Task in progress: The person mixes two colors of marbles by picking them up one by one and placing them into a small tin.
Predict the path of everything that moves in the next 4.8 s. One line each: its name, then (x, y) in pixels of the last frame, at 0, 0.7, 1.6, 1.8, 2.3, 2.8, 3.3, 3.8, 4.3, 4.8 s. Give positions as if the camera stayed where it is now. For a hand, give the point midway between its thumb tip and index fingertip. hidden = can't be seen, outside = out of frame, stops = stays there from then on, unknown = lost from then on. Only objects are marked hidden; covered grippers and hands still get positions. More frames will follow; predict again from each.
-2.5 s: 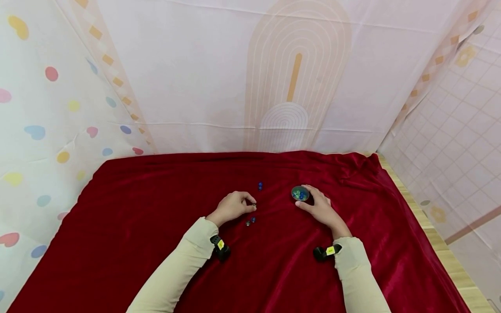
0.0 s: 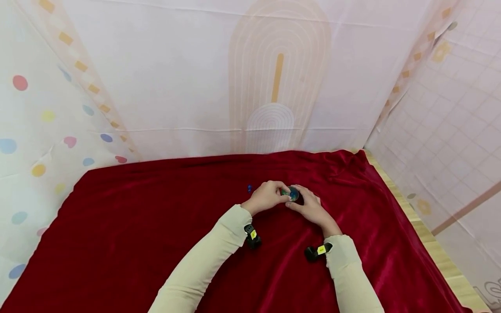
blue glass marble: (249, 190) (249, 190) (249, 190) (249, 190) (250, 189) (249, 191) (252, 190) (260, 188) (274, 188) hidden
left hand: (278, 195) (254, 191) (241, 192) (239, 191) (238, 191) (238, 192) (241, 191) (249, 189) (263, 190) unknown

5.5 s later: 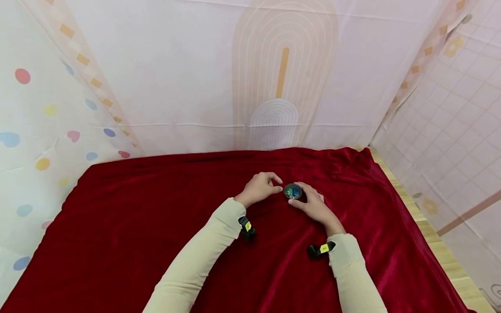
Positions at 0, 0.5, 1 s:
left hand: (271, 186) (257, 182) unknown

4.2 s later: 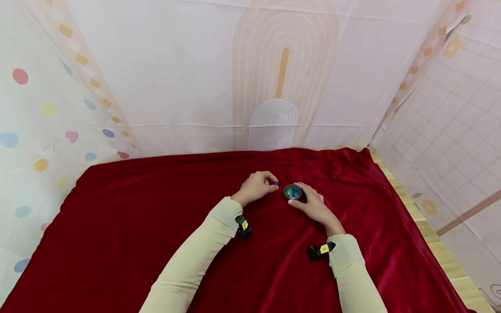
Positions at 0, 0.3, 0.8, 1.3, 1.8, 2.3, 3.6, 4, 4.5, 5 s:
blue glass marble: (276, 183) (284, 187) (291, 190) (294, 193) hidden hidden hidden hidden hidden hidden
left hand: (266, 185) (273, 188) (280, 191) (282, 193) (274, 192) (267, 197) (237, 221) (231, 224) stops

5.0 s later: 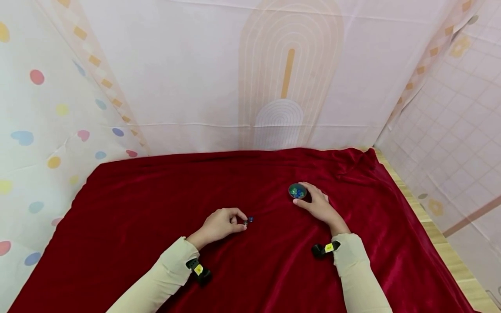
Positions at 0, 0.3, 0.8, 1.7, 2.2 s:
greenish clear glass marble: (246, 223) (245, 222) (252, 215) (277, 201) hidden
left hand: (236, 223) (236, 223) (242, 216) (266, 202) unknown

